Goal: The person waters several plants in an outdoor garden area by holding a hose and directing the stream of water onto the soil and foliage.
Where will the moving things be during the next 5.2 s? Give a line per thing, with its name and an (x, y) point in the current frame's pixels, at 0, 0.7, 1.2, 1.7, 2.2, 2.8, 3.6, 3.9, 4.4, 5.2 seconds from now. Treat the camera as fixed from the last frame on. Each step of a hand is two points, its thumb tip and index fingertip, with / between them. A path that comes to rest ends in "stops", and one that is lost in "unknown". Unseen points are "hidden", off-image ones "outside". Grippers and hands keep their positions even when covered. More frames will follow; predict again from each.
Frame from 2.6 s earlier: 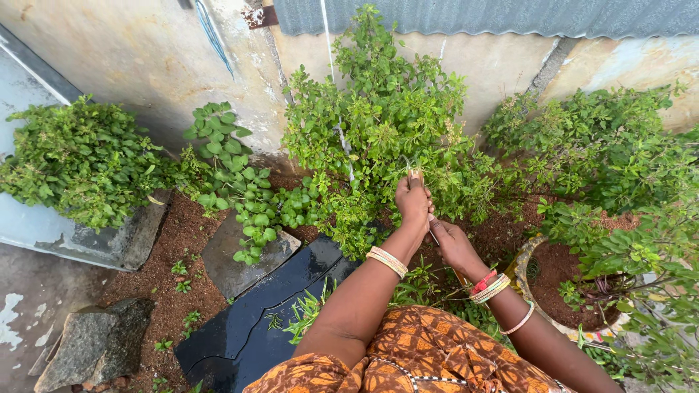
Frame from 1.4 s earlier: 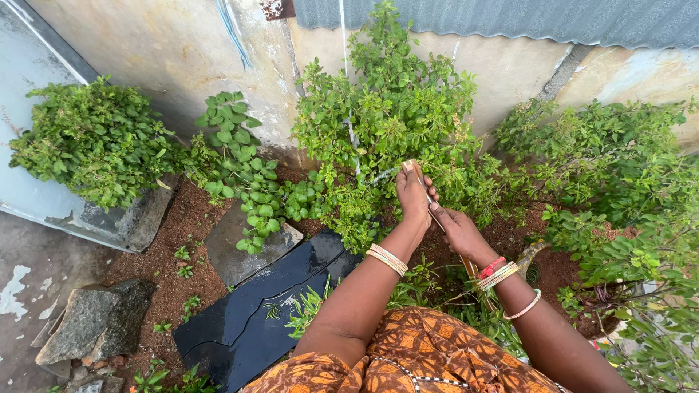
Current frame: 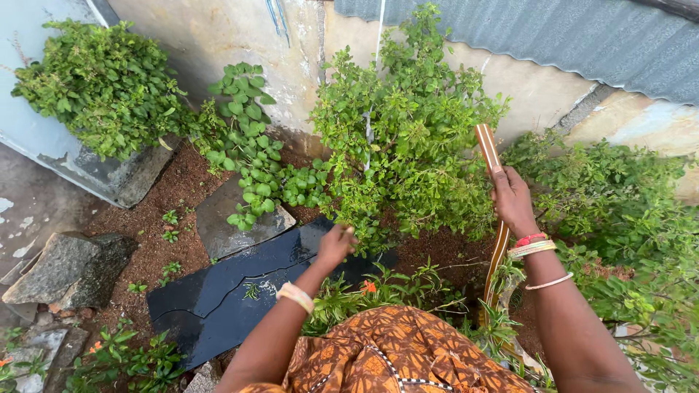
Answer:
orange striped garden hose: (501, 235) (483, 225) (507, 201) (498, 208) (502, 197) (497, 195) (492, 203) (490, 207) (487, 213) (487, 212)
left hand: (350, 230)/(351, 228) (482, 216)/(475, 201) (516, 207)/(512, 205) (508, 220)/(505, 215) (511, 229)/(506, 225) (506, 229)/(503, 228) (503, 235)/(497, 228) (501, 237)/(495, 230) (497, 240)/(491, 236) (497, 230)/(491, 231)
right hand: (498, 170)/(489, 177) (474, 157)/(463, 165) (487, 138)/(485, 147) (482, 150)/(486, 150) (492, 134)/(491, 142) (477, 133)/(478, 140) (474, 140)/(474, 144) (474, 142)/(475, 145) (473, 146)/(474, 152) (475, 142)/(476, 146)

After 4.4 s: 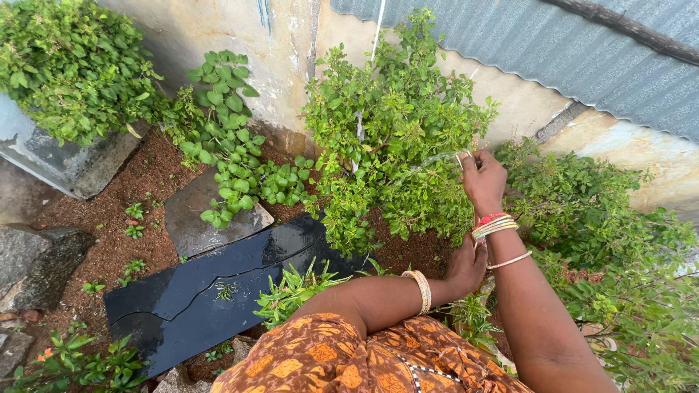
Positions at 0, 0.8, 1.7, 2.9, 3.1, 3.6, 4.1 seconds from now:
right hand: (466, 155)/(466, 160) (469, 151)/(469, 155) (470, 152)/(470, 155) (478, 156)/(474, 163) (481, 156)/(478, 162) (502, 149)/(494, 157) (485, 153)/(479, 161)

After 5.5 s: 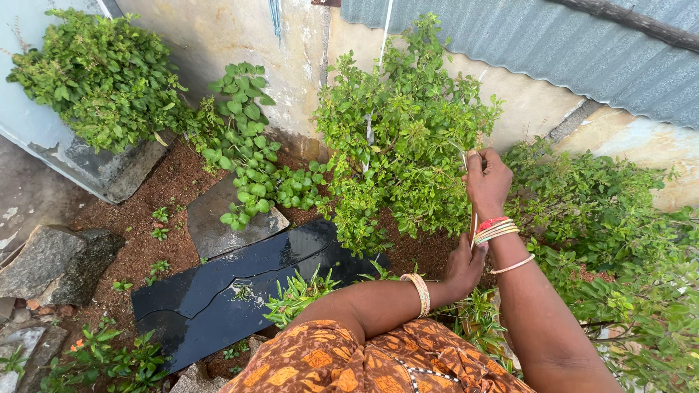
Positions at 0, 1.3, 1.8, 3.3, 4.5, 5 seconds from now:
orange striped garden hose: (474, 223) (478, 233) (471, 244) (514, 275) (545, 291) (568, 317)
left hand: (486, 242)/(476, 239) (489, 254)/(479, 251) (482, 266)/(475, 266) (517, 306)/(506, 303) (537, 321)/(521, 317) (546, 339)/(528, 334)
right hand: (473, 154)/(472, 159) (476, 164)/(477, 169) (474, 175)/(477, 180) (532, 211)/(532, 220) (584, 249)/(587, 259) (633, 290)/(633, 304)

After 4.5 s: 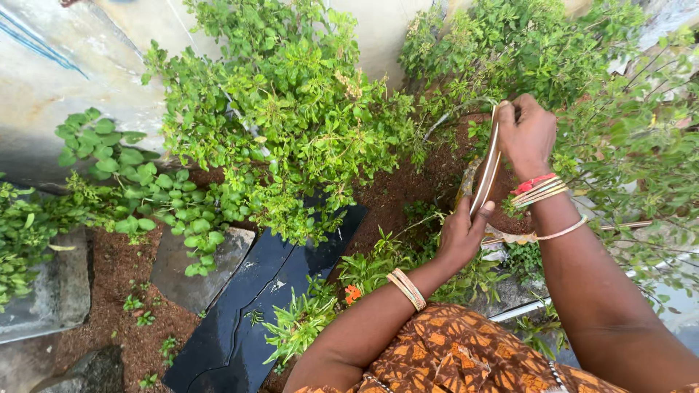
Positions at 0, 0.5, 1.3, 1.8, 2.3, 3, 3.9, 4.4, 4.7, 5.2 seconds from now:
orange striped garden hose: (487, 169) (516, 183) (529, 230) (537, 238) (537, 238) (537, 241) (543, 246) (551, 242) (556, 240) (561, 238)
left hand: (491, 206)/(478, 206) (505, 219)/(490, 218) (509, 259)/(498, 250) (514, 269)/(500, 261) (509, 272)/(499, 261) (510, 273)/(502, 258) (519, 274)/(506, 265) (522, 273)/(508, 268) stops
right hand: (504, 106)/(512, 113) (563, 122)/(569, 135) (587, 180)/(595, 190) (595, 192)/(602, 200) (593, 196)/(593, 203) (599, 201)/(601, 213) (610, 207)/(614, 220) (612, 203)/(620, 211) (612, 201)/(612, 206) (617, 199)/(620, 205)

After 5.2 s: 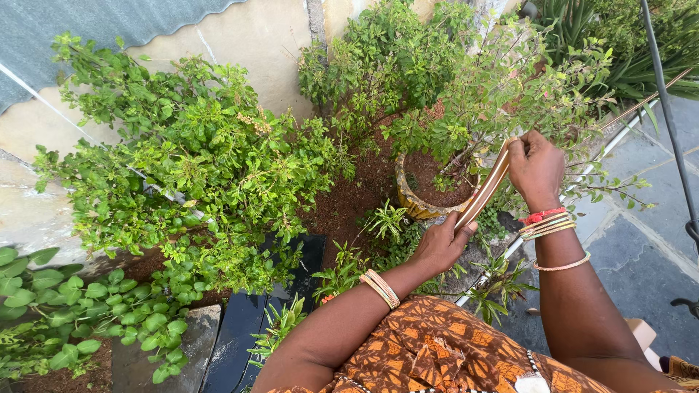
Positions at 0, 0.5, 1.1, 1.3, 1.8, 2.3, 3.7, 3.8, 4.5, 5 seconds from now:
orange striped garden hose: (488, 187) (495, 180) (492, 174) (491, 174) (480, 181) (464, 184) (444, 159) (443, 159) (414, 142) (390, 146)
left hand: (474, 226)/(463, 226) (491, 217)/(479, 211) (497, 137)/(504, 151) (498, 135)/(507, 149) (490, 140)/(496, 149) (474, 140)/(476, 150) (458, 99)/(460, 110) (457, 99)/(458, 110) (409, 86)/(414, 96) (381, 90)/(387, 97)
right hand: (513, 140)/(518, 144) (517, 136)/(522, 140) (508, 130)/(510, 138) (511, 128)/(513, 135) (504, 133)/(502, 140) (496, 152)/(478, 176) (431, 164)/(427, 154) (433, 163)/(427, 151) (418, 154)/(412, 177) (395, 156)/(392, 178)

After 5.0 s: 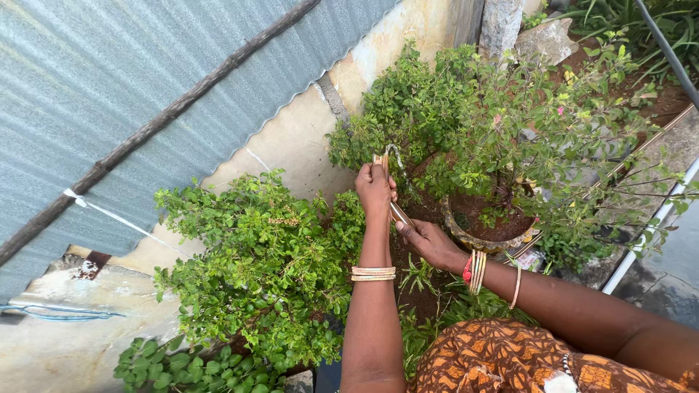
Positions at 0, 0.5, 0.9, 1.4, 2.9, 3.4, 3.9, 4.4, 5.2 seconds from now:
orange striped garden hose: (398, 212) (400, 217) (419, 206) (409, 201) (421, 182) (429, 179) (441, 184) (493, 120) (543, 118)
left hand: (377, 164)/(385, 168) (380, 169)/(388, 172) (417, 153)/(421, 154) (383, 155)/(390, 160) (410, 130)/(416, 130) (431, 125)/(434, 133) (458, 121)/(459, 127) (492, 119)/(488, 120) (540, 119)/(534, 127)
right hand: (401, 224)/(407, 241) (402, 229)/(406, 244) (418, 217)/(422, 238) (411, 210)/(422, 232) (420, 191)/(428, 215) (426, 187)/(432, 212) (436, 189)/(433, 208) (454, 191)/(441, 198) (491, 195)/(475, 197)

